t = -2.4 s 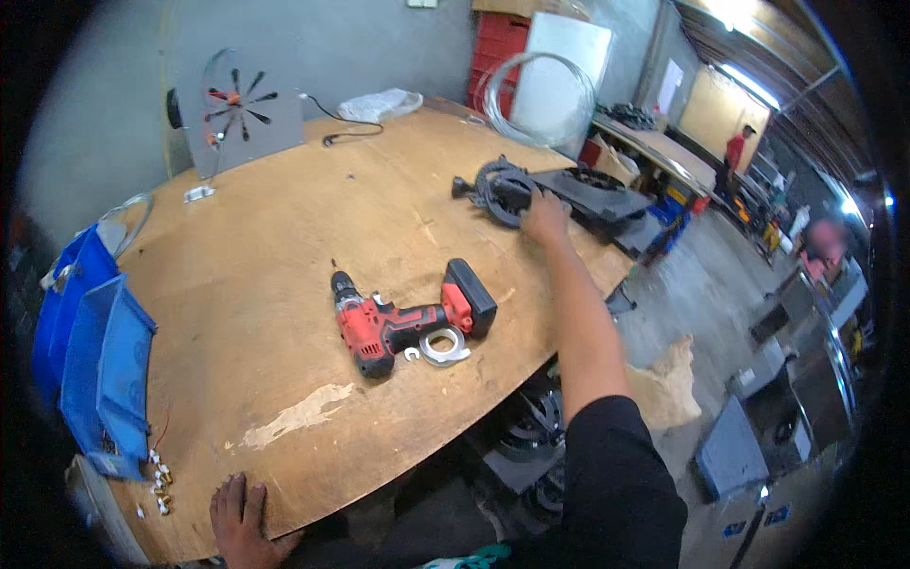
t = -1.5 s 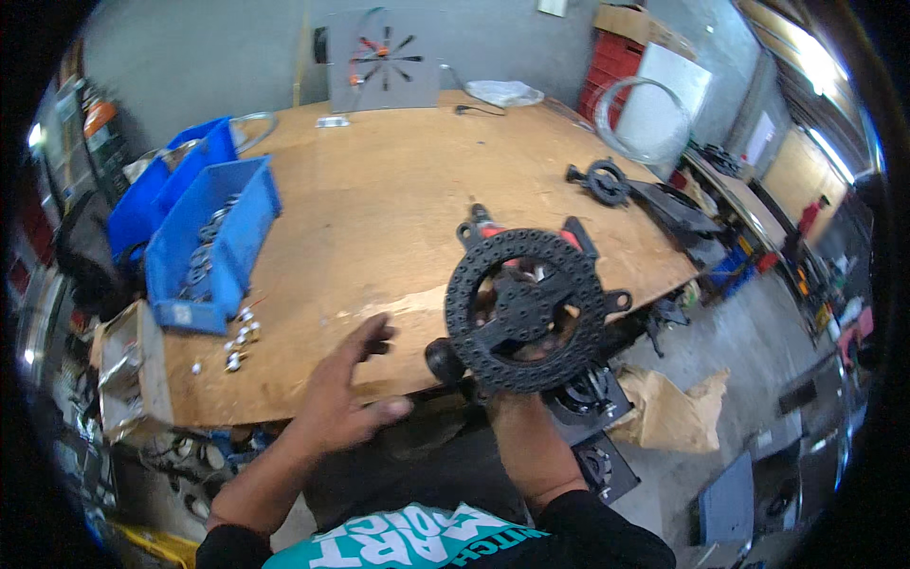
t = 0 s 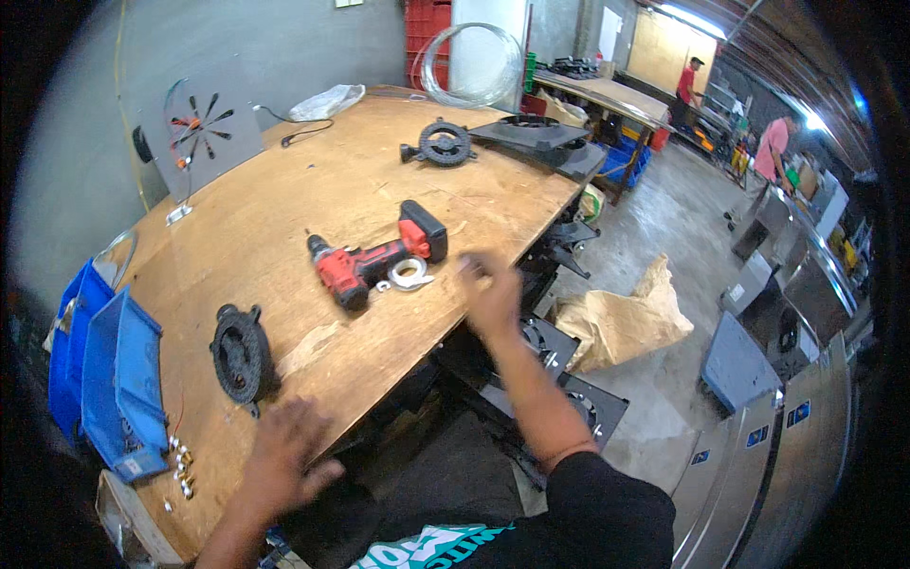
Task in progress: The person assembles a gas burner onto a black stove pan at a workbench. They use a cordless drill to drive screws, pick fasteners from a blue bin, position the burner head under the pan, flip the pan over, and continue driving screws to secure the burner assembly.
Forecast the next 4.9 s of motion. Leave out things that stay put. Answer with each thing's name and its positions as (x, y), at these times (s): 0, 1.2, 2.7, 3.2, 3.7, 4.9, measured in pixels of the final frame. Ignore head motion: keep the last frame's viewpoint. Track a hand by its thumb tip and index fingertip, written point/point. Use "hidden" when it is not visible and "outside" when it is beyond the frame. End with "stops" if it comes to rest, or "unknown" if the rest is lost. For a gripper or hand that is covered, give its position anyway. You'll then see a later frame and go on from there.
square black stove pan with prongs: (529, 134) (529, 110) (222, 349) (242, 348) (254, 347) (234, 354)
left hand: (333, 468)/(320, 419) (347, 456)/(371, 411) (167, 407)/(160, 391) (209, 405)/(217, 387) (204, 398)/(210, 380) (143, 362)/(176, 339)
right hand: (462, 267)/(463, 259) (551, 118)/(546, 117) (327, 164)/(287, 212) (306, 192)/(294, 222) (301, 248)/(287, 234) (298, 315)/(299, 278)

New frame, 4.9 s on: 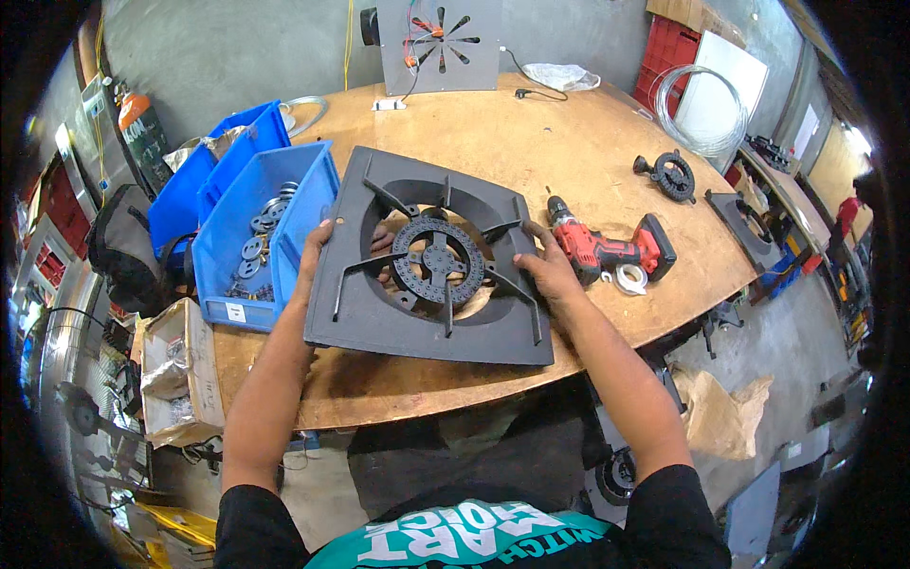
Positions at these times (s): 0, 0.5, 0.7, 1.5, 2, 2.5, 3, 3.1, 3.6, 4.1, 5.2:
square black stove pan with prongs: (431, 262) (431, 264) (429, 266) (445, 262) (449, 258) (451, 257) (444, 260) (438, 259) (425, 266) (424, 268) (419, 260)
left hand: (327, 220)/(373, 217) (326, 225)/(375, 220) (324, 234)/(370, 227) (279, 284)/(285, 276) (203, 332)/(195, 313) (187, 399)/(177, 396) (187, 413)/(182, 406) (183, 414)/(181, 407) (173, 416)/(179, 402) (191, 401)/(187, 366) (297, 352)/(286, 314)
right hand: (516, 259)/(525, 227) (515, 264)/(524, 221) (513, 266)/(520, 222) (541, 247)/(548, 222) (549, 245)/(555, 221) (550, 247)/(555, 222) (540, 254)/(548, 225) (537, 256)/(545, 227) (527, 258)/(536, 231) (509, 258)/(523, 230) (499, 253)/(512, 228)

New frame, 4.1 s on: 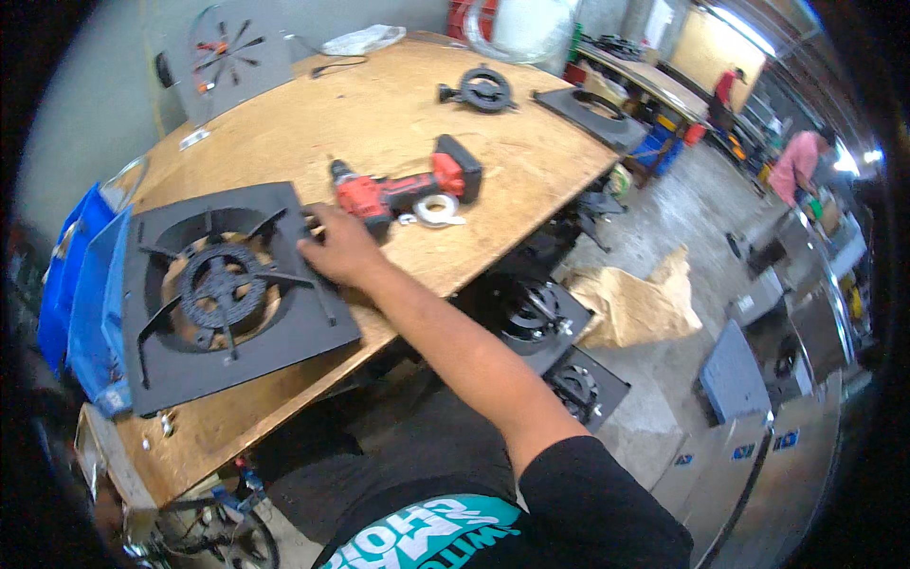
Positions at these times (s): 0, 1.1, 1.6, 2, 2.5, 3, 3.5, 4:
square black stove pan with prongs: (227, 289) (223, 283) (230, 292) (249, 275) stops
left hand: (137, 497)/(120, 466) (182, 413)/(160, 382) (194, 426)/(170, 397) (124, 414)/(114, 401) (114, 457)/(106, 444) (113, 453)/(106, 442) (115, 446)/(107, 430) (122, 452)/(117, 440)
right hand: (302, 243)/(310, 210) (294, 243)/(302, 212) (302, 246)/(311, 224) (324, 230)/(327, 203) (331, 230)/(330, 206) (328, 230)/(327, 208) (331, 231)/(331, 212) (330, 231)/(331, 215)

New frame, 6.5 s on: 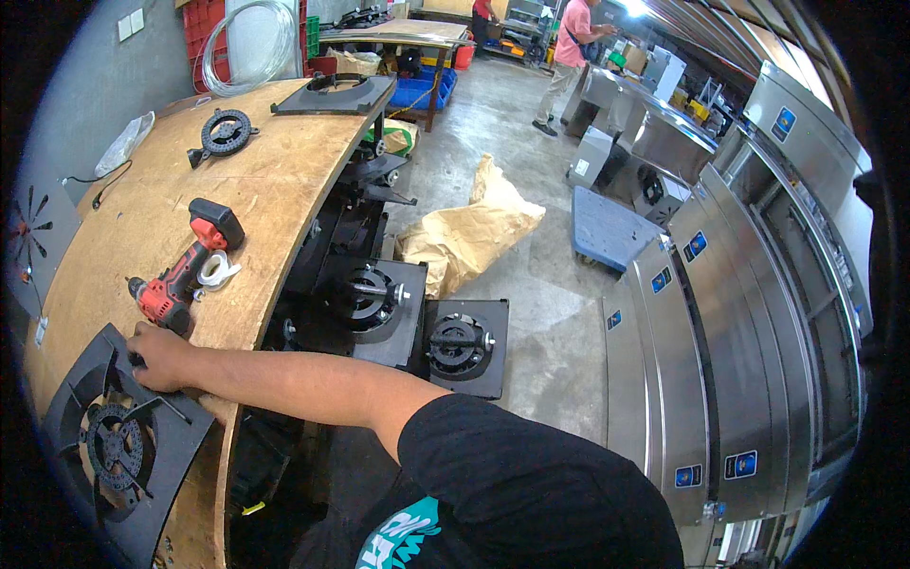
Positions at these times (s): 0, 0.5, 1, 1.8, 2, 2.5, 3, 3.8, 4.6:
round black cast-iron burner head: (115, 445) (115, 445) (115, 445) (115, 445) (115, 445) (115, 445) (115, 445) (131, 435) (132, 430)
square black stove pan with prongs: (119, 442) (121, 443) (126, 450) (127, 443) (128, 441) (95, 494) (118, 445) (144, 424) (137, 428)
silver screw: hidden hidden hidden (188, 559) (187, 563) (87, 460) (64, 369) hidden hidden
right hand: (141, 376)/(137, 355) (142, 377)/(137, 355) (144, 377)/(141, 359) (148, 358)/(145, 343) (149, 357)/(146, 343) (85, 493)/(81, 484) (59, 400)/(60, 388) (92, 414)/(91, 407) (99, 421)/(92, 412)

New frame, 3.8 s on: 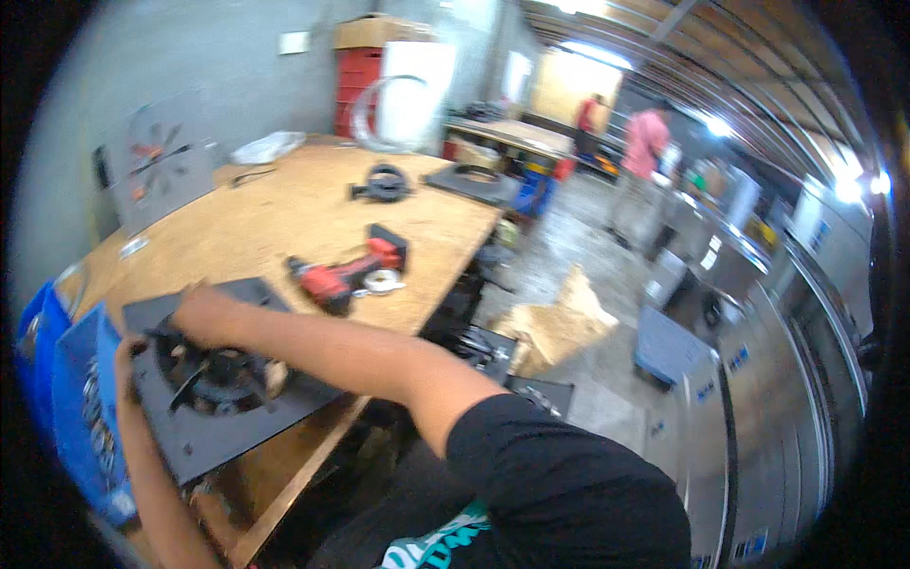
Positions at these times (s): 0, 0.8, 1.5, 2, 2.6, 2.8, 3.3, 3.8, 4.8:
square black stove pan with prongs: (227, 373) (211, 374) (209, 373) (210, 378) (214, 379) (214, 378) (216, 378) (219, 380) (231, 368)
left hand: (133, 338)/(140, 340) (117, 336)/(126, 334) (106, 336)/(116, 331) (109, 339)/(119, 336) (112, 358)/(122, 354) (112, 362)/(122, 358) (112, 359)/(121, 356) (114, 348)/(125, 346) (156, 353)/(177, 353)
right hand: (194, 332)/(194, 328) (195, 343)/(188, 333) (261, 519)/(252, 508) (243, 509)/(236, 507) (249, 479)/(243, 476) (258, 473)/(253, 469) (251, 490)/(248, 487) (244, 501)/(241, 493) (243, 373)/(230, 361)

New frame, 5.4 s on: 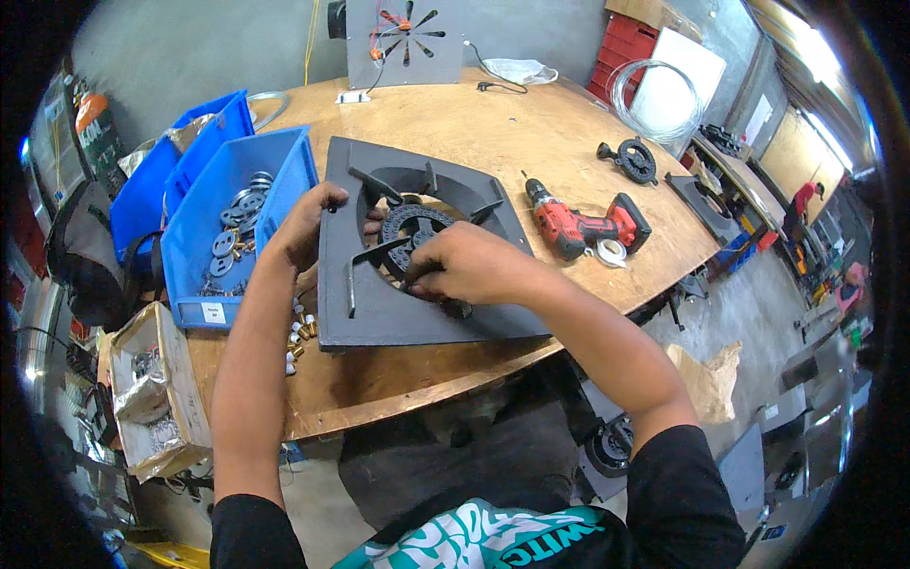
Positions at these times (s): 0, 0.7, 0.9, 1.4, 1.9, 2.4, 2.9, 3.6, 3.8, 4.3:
red and black cordless drill: (589, 228) (589, 228) (589, 228) (589, 228) (589, 228) (589, 228) (579, 225) (604, 207) (612, 168) (534, 159)
silver screw: (321, 347) (321, 347) (321, 347) (450, 315) (483, 247) hidden hidden hidden hidden hidden
left hand: (343, 192)/(374, 200) (353, 182)/(376, 194) (353, 183)/(377, 192) (347, 187)/(374, 197) (354, 206)/(369, 198) (316, 153)/(354, 184) (365, 311)/(370, 280) (353, 264)/(352, 248) (369, 206)/(370, 200) (405, 206)/(407, 197)
right hand: (422, 290)/(414, 277) (401, 422)/(397, 402) (349, 381)/(353, 369) (450, 342)/(449, 317) (502, 244)/(496, 229) (495, 247)/(484, 233) (606, 213)/(593, 190) (597, 220)/(590, 190) (594, 189)/(594, 167) (524, 156)/(518, 148)

